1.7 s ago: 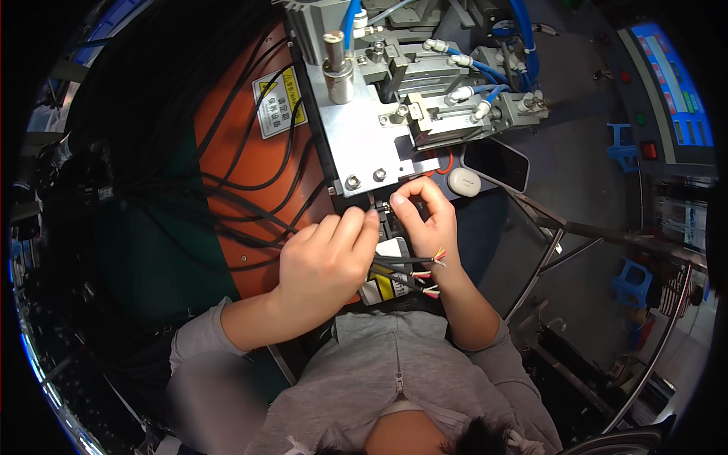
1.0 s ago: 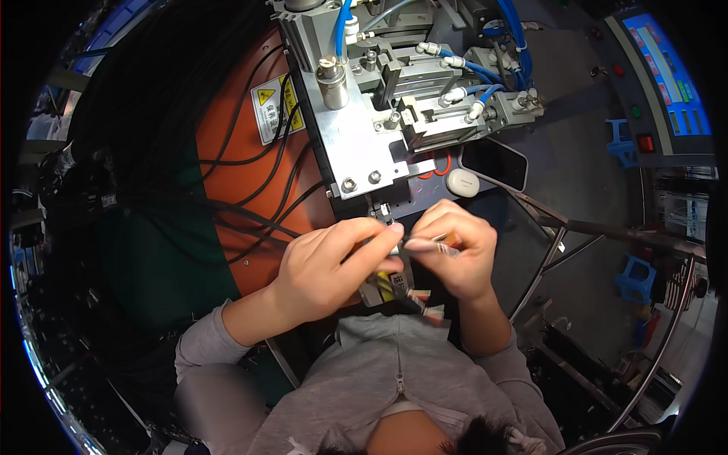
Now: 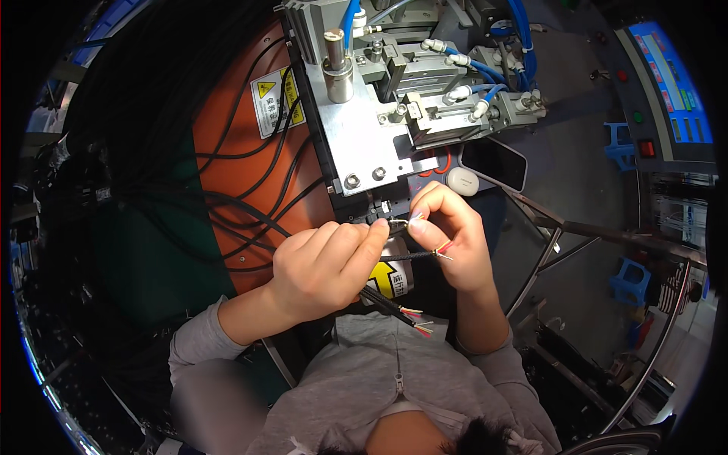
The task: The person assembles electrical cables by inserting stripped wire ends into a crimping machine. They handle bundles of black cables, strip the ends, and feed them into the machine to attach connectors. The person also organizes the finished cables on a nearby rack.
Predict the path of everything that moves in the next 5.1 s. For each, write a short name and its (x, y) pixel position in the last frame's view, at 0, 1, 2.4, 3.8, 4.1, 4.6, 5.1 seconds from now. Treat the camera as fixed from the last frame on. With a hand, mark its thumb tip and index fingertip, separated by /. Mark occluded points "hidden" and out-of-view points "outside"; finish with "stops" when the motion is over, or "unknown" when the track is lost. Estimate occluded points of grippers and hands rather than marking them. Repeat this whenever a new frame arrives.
handful of black cables with stripped ends: (378, 290) (381, 267) (367, 277) (378, 283) (381, 283) (380, 267) (374, 283)
left hand: (365, 246)/(381, 220) (362, 235)/(373, 214) (368, 237)/(373, 218) (371, 242)/(392, 222) (365, 236)/(381, 212) (366, 231)/(374, 214) (350, 235)/(350, 223)
right hand: (409, 225)/(418, 222) (402, 205)/(404, 208) (400, 240)/(441, 222) (407, 212)/(412, 209) (399, 210)/(404, 211) (402, 200)/(402, 207) (399, 200)/(404, 198)

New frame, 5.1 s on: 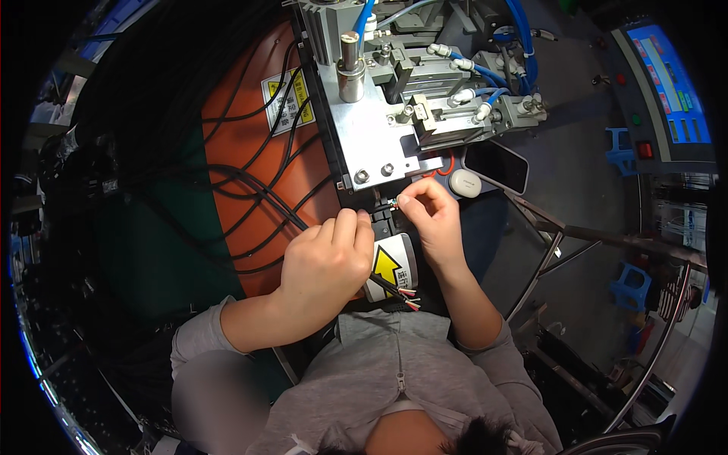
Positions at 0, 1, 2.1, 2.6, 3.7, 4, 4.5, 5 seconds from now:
handful of black cables with stripped ends: (378, 280) (376, 269) (391, 269) (393, 261) (406, 241) (401, 231) (393, 228) (396, 219)
left hand: (355, 232)/(355, 220) (389, 250)/(387, 231) (372, 235)/(391, 211) (372, 232)/(380, 210) (397, 255)/(392, 234) (392, 247)/(384, 240) (379, 240)/(374, 248) (377, 247)/(399, 223)
right hand: (403, 199)/(407, 198) (399, 230)/(412, 216) (403, 204)/(408, 200) (405, 201)/(407, 202) (416, 246)/(427, 221) (411, 233)/(417, 220) (403, 220)/(415, 220) (417, 211)/(417, 206)

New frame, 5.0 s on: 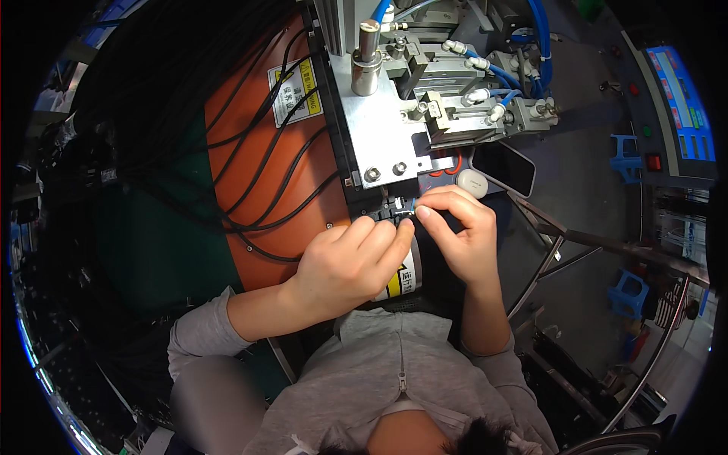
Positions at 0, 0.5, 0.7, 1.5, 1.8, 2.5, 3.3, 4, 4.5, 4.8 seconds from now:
handful of black cables with stripped ends: (404, 218) (395, 207) (392, 207) (272, 200) stops
black cable bundle with metal connectors: (168, 71) (168, 71) (168, 71) (168, 71) (168, 71) (205, 64) (215, 7) hidden hidden hidden
left hand: (383, 246)/(407, 222) (374, 229)/(394, 208) (376, 229)/(388, 206) (345, 214)/(336, 212) (299, 127)/(293, 124) (305, 22)/(273, 8) outside (92, 55)/(108, 51) (116, 41)/(111, 47) unknown
right hand: (424, 211)/(424, 205) (411, 201)/(415, 202) (412, 201)/(411, 206) unknown

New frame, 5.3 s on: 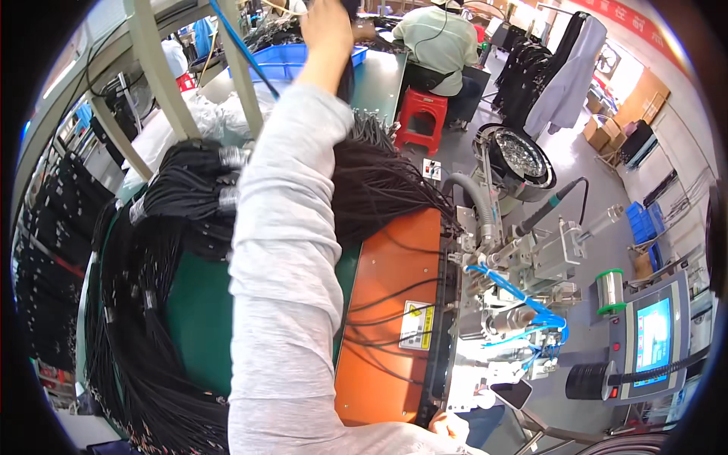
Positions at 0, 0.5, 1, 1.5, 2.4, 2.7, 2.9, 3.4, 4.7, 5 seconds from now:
black cable bundle with metal connectors: (345, 74) (426, 211) hidden hidden hidden hidden hidden hidden hidden hidden
wheeled steel rack: hidden hidden hidden hidden hidden hidden outside (516, 450) stops
left hand: (372, 27)/outside (376, 239)/(410, 199) (488, 438)/(516, 431) (497, 444)/(521, 434) outside/(512, 440) outside/(507, 444) outside unknown
right hand: (433, 418)/(434, 430) (402, 400)/(406, 407) outside unknown

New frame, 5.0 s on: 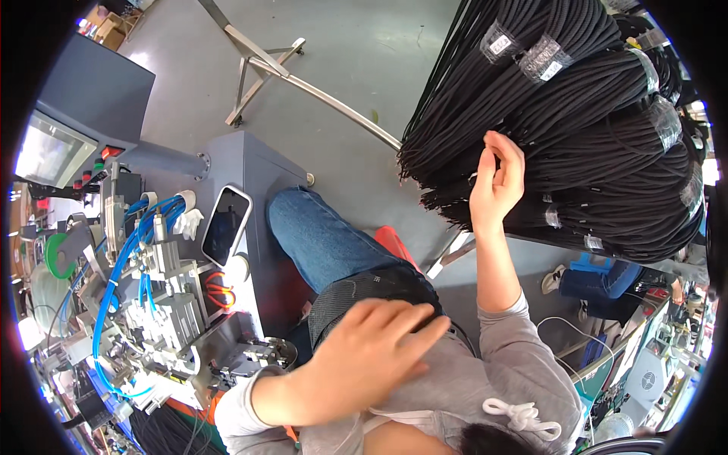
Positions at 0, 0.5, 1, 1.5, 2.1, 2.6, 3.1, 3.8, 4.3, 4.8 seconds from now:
black cable bundle with white label: (498, 43) (486, 52) outside outside (417, 38) outside outside (481, 16) (498, 32) (498, 32)
taped black cable bundle with grey tags: (686, 193) (686, 193) (686, 193) (686, 193) (640, 246) (637, 322) (637, 331) (659, 262) (658, 229) hidden
left hand: (413, 367)/(444, 322) (379, 270)/(394, 223) (362, 89)/(351, 48) (370, 80)/(354, 67) (375, 80)/(359, 62) (340, 70)/(327, 54) (341, 71)/(328, 51) (381, 93)/(370, 63) (333, 127)/(331, 89) (476, 263)/(494, 73)
right hand: (485, 151)/(488, 135) (418, 96)/(470, 90) (403, 54)/(410, 26) (450, 260)/(451, 246) (591, 232)/(585, 224) (653, 293)/(640, 288) (644, 295)/(631, 291) (665, 279)/(647, 229) (666, 211)/(646, 185) unknown

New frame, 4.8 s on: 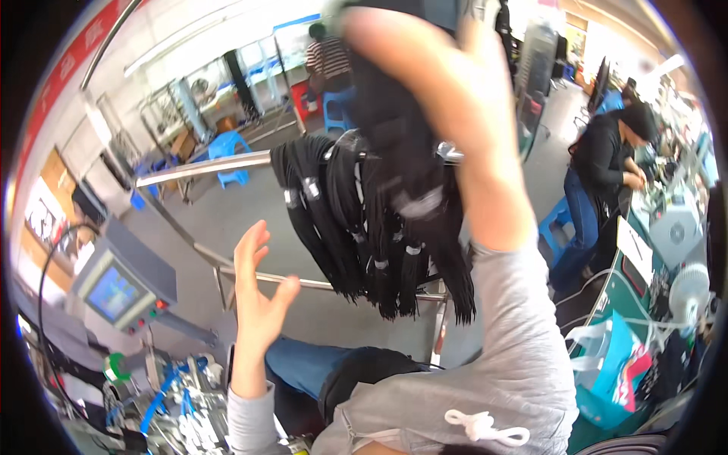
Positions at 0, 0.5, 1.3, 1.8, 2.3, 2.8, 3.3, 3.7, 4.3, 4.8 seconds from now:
taped black cable bundle with grey tags: (398, 102) (83, 328) hidden hidden hidden hidden hidden outside hidden hidden
left hand: (300, 277)/(261, 226) outside/(140, 403) unknown
right hand: (366, 23)/(365, 29) (209, 399)/(160, 355) (355, 371)/(333, 370) outside outside unknown

